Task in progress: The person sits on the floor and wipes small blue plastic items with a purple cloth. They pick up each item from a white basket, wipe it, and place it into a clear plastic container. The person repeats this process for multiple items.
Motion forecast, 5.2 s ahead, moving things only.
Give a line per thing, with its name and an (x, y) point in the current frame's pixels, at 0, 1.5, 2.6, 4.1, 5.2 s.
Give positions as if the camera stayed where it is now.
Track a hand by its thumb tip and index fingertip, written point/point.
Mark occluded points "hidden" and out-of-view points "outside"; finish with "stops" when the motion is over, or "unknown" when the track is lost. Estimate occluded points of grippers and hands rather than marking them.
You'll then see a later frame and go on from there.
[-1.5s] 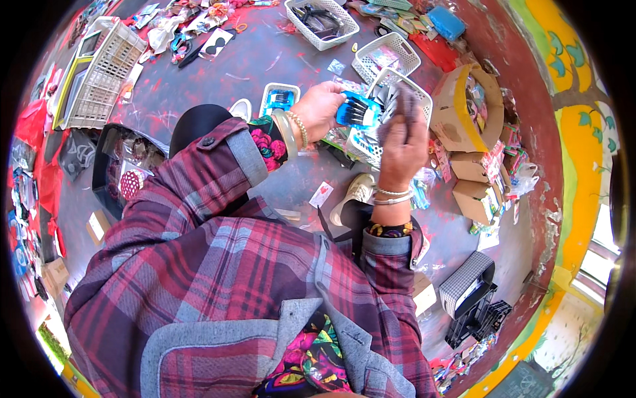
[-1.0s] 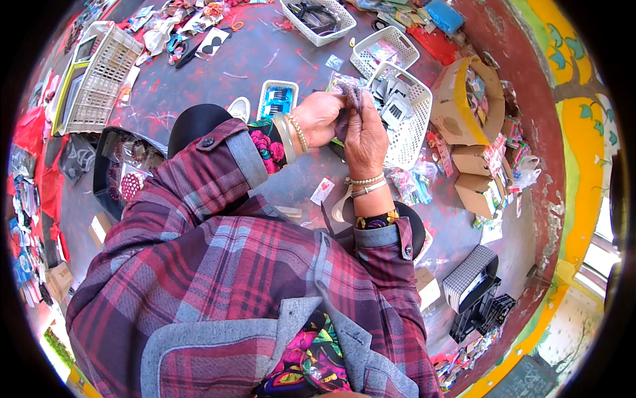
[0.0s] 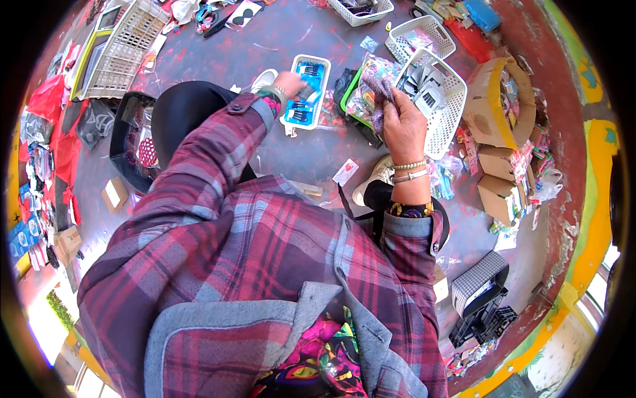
purple cloth: (379, 98) (328, 164) (326, 163) (410, 79) (449, 107)
blue card of black hair clips: (303, 98) (311, 82) hidden hidden hidden
blue card of black hair clips: hidden hidden (409, 119) (398, 112) (413, 91)
left hand: (301, 93)/(300, 87) (329, 83)/(331, 81) (403, 115)/(409, 120) (411, 102)/(429, 95) (410, 83)/(416, 84)
right hand: (390, 103)/(392, 89) (347, 164)/(340, 160) (347, 167)/(337, 163) (419, 94)/(426, 77) (456, 106)/(455, 94)

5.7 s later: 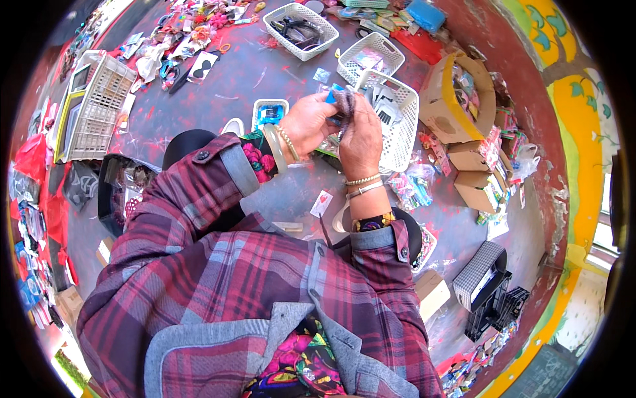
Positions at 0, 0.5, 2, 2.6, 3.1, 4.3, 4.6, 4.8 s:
purple cloth: (344, 105) (372, 109) (304, 133) (295, 163) (292, 165) (289, 169) (294, 190) (296, 198)
blue card of black hair clips: (335, 99) (356, 109) (317, 77) (271, 119) (272, 133) (268, 131) hidden hidden
left hand: (338, 104)/(349, 98) (344, 99)/(350, 94) (295, 65)/(316, 69) (262, 126)/(270, 123) (260, 146)/(273, 138) (265, 151)/(269, 142) (297, 109)/(299, 97) (344, 95)/(341, 84)
right hand: (356, 116)/(358, 94) (374, 110)/(372, 94) (317, 148)/(309, 134) (317, 166)/(306, 159) (313, 171)/(302, 161) (309, 175)/(299, 167) (313, 195)/(304, 191) (315, 201)/(309, 200)

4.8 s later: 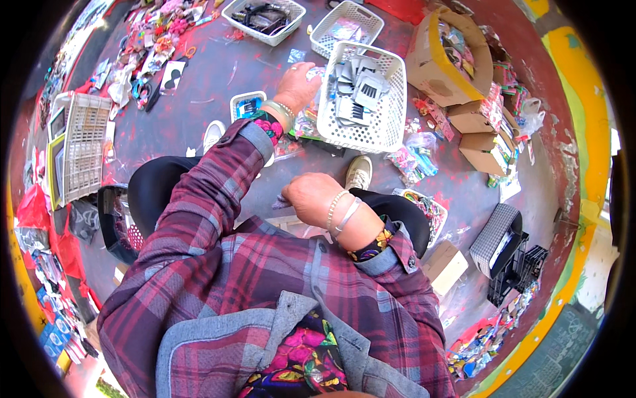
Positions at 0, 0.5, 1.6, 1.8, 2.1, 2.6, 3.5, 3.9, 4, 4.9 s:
purple cloth: (281, 201) hidden (311, 177) (414, 109) (316, 95) (276, 100) (301, 87) (334, 115) (326, 125) (314, 93)
blue card of black hair clips: hidden hidden (367, 73) (339, 71) (314, 121) (313, 91) (293, 103) (296, 84) (307, 90) (293, 88)
left hand: (317, 77)/(312, 65) (371, 109)/(365, 83) (358, 51)/(360, 57) (320, 45)/(335, 50) (301, 80)/(331, 80) (249, 64)/(315, 62) (282, 74)/(302, 69) (278, 62)/(307, 53) (286, 65)/(306, 56) (304, 89)/(327, 87)
right hand: (301, 202)/(296, 201) (299, 211)/(296, 207) (334, 182)/(316, 170) (424, 128)/(424, 101) (334, 114)/(337, 85) (294, 121)/(282, 98) (314, 105)/(311, 76) (355, 85)/(341, 69) (342, 90)/(336, 71) (324, 96)/(320, 73)

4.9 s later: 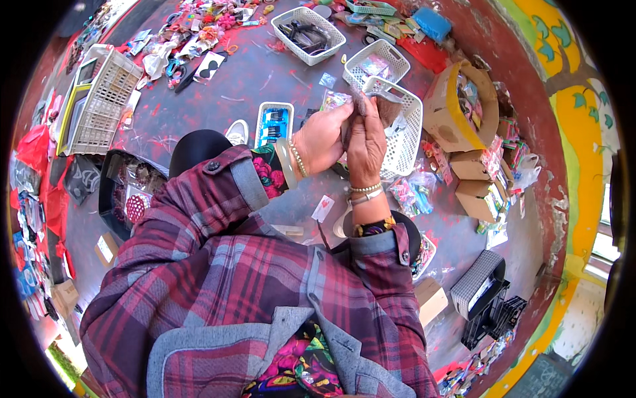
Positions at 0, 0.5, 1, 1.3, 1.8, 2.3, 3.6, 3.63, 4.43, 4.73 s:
purple cloth: (356, 111) (378, 125) (354, 129) (349, 141) (350, 156) (350, 157) (316, 170) (314, 178) (309, 197) (310, 197)
blue card of black hair clips: (339, 103) (332, 102) (271, 112) (274, 120) (274, 120) (275, 119) hidden hidden hidden hidden
left hand: (347, 106)/(364, 110) (314, 84)/(334, 89) (265, 111)/(264, 109) (270, 123)/(267, 119) (274, 121)/(270, 119) (280, 137)/(284, 120) (274, 111)/(275, 105) (277, 102)/(277, 95) (361, 144)/(373, 137) (367, 139)/(371, 135)
right hand: (363, 116)/(364, 97) (392, 123)/(389, 112) (368, 121)/(364, 111) (365, 131)/(360, 121) (365, 147)/(360, 136) (364, 148)/(357, 139) (326, 165)/(318, 156) (317, 172)/(309, 163) (323, 199)/(312, 193) (320, 197)/(313, 194)

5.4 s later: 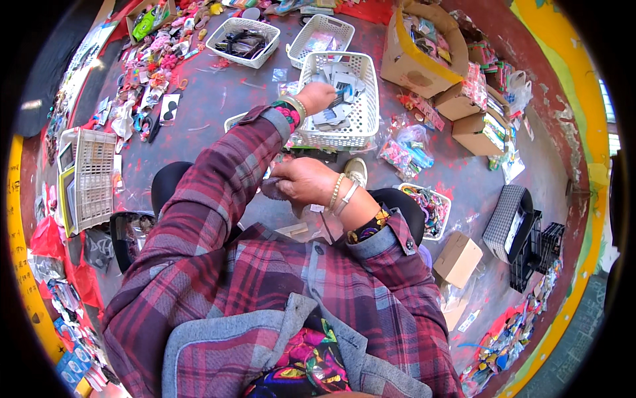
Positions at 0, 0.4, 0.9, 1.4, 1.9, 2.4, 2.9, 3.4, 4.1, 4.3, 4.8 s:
purple cloth: (276, 189) (364, 109) (284, 92) (328, 104) (255, 104) (297, 133) (287, 116) (286, 100) (315, 113) (291, 131) (274, 144)
blue card of black hair clips: (343, 95) (302, 79) (286, 115) (283, 90) (269, 80) (282, 80) (276, 87) (259, 86) (238, 85) (218, 100) (239, 129)
left hand: (333, 98)/(329, 99) (293, 68)/(295, 68) (292, 99)/(303, 89) (269, 87)/(286, 74) (252, 80)/(267, 77) (264, 74)/(282, 65) (272, 89)/(282, 79) (287, 110)/(294, 97) (229, 86)/(242, 76) (219, 105)/(223, 95) (234, 132)/(236, 129)
right hand: (282, 185)/(274, 180) (380, 98)/(373, 81) (298, 100)/(290, 81) (338, 90)/(333, 77) (275, 119)/(261, 103) (298, 97)/(296, 95) (286, 115)/(288, 102) (295, 108)/(290, 83) (318, 102)/(313, 89) (294, 116)/(287, 103) (277, 140)/(268, 128)

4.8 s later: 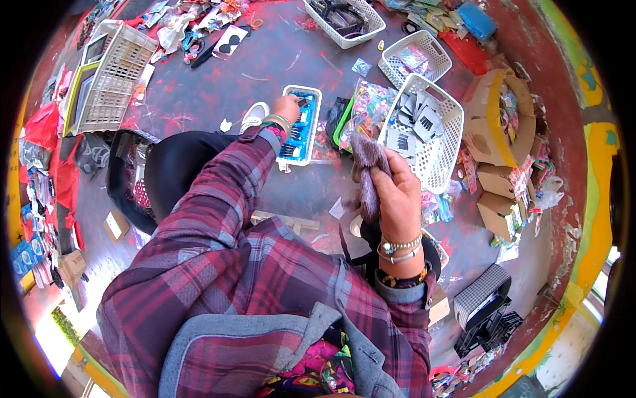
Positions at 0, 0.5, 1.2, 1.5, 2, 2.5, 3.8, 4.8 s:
purple cloth: (368, 171) (364, 177) (361, 179) (359, 180) (359, 181) (357, 181) (347, 235) (315, 258)
large white perforated basket: (421, 131) (421, 131) (421, 131) (421, 131) (421, 131) (421, 131) (417, 143) (423, 136)
left hand: (296, 102)/(298, 100) (301, 104)/(307, 97) (298, 111)/(307, 103) (300, 112)/(303, 104) (303, 122)/(308, 109) (303, 120)/(310, 106) (373, 122)/(370, 116) (385, 130)/(377, 125)
right hand: (374, 170)/(368, 149) (372, 174)/(366, 154) (369, 175)/(362, 157) (367, 175)/(360, 158) (367, 178)/(359, 160) (365, 179)/(357, 161) (346, 216)/(348, 231) (312, 246)/(316, 247)

